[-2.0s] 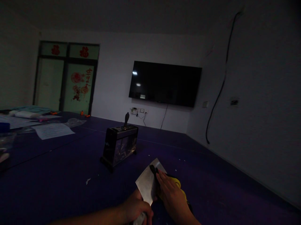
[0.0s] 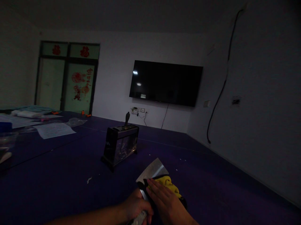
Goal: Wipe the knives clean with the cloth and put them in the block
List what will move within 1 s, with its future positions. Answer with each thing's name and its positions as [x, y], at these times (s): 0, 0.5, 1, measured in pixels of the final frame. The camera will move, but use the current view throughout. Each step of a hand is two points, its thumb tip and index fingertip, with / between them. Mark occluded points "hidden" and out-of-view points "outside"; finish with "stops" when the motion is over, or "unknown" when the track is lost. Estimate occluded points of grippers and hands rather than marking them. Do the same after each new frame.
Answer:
left hand: [156, 211]/[159, 197] [153, 209]/[155, 191] [156, 205]/[158, 199]
right hand: [159, 202]/[146, 190] [162, 192]/[151, 178] [158, 203]/[145, 191]

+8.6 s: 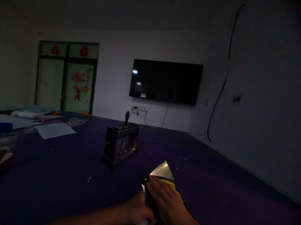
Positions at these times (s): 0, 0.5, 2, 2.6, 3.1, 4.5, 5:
steel cleaver: [158, 175] [160, 176] [155, 183] stops
right hand: [159, 198]/[147, 186] [157, 202]/[145, 189] [161, 194]/[149, 180] stops

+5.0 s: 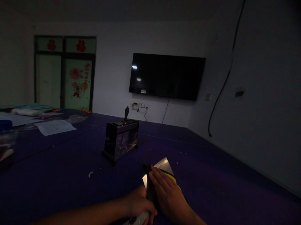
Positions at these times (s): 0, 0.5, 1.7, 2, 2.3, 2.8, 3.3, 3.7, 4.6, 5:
left hand: [156, 217]/[161, 205] [157, 215]/[160, 198] [156, 214]/[161, 204] [156, 215]/[162, 201] [155, 215]/[161, 205] [155, 215]/[161, 204] [156, 214]/[161, 202] [155, 214]/[160, 202] [156, 215]/[161, 193] [158, 215]/[159, 190]

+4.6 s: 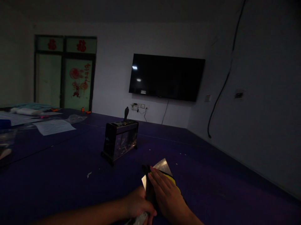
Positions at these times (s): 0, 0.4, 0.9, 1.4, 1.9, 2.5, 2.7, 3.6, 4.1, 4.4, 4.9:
steel cleaver: [153, 178] [153, 178] [152, 180] [155, 176] [155, 176] [151, 180] [153, 171] [154, 178] [153, 185] [152, 182] [149, 177]
left hand: [155, 217]/[160, 194] [156, 216]/[158, 192] [157, 219]/[162, 208] [157, 219]/[159, 208] [156, 218]/[157, 208] [156, 219]/[157, 212] [160, 204]/[161, 203] [155, 221]/[160, 209] outside/[160, 213] [156, 220]/[157, 215] [154, 211]/[161, 194]
right hand: [160, 189]/[148, 176] [160, 189]/[148, 175] [164, 186]/[152, 170] [163, 192]/[149, 178] [163, 189]/[149, 176] [161, 184]/[155, 169] [156, 197]/[145, 185] [162, 188]/[150, 173] [164, 178]/[163, 162] [165, 176]/[166, 162] [159, 183]/[155, 169]

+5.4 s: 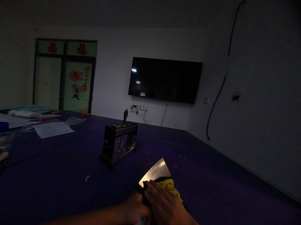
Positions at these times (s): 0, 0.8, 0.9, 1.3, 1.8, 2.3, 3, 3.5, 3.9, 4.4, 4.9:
steel cleaver: [153, 176] [154, 176] [154, 176] [154, 178] [154, 175] [154, 175] [153, 174] [150, 174] [150, 176] [148, 183] [149, 184]
yellow and black cloth: [166, 190] [168, 190] [168, 190] [165, 187] [165, 188] [165, 189] [166, 189] [164, 189] [164, 187] stops
left hand: [154, 221]/[156, 213] [155, 212]/[154, 215] [155, 212]/[155, 215] [154, 220]/[157, 210] [154, 218]/[155, 211] [153, 218]/[155, 212] [153, 213]/[157, 207] [153, 196]/[156, 196] [154, 210]/[157, 191] [154, 218]/[160, 203] [152, 220]/[160, 206]
right hand: [154, 207]/[146, 194] [156, 205]/[146, 191] [157, 204]/[146, 190] [160, 193]/[149, 179] [156, 201]/[146, 188] [156, 202]/[145, 190] [156, 200]/[145, 187] [154, 206]/[144, 193] [157, 193]/[147, 181] [158, 185]/[153, 170] [164, 180]/[162, 166]

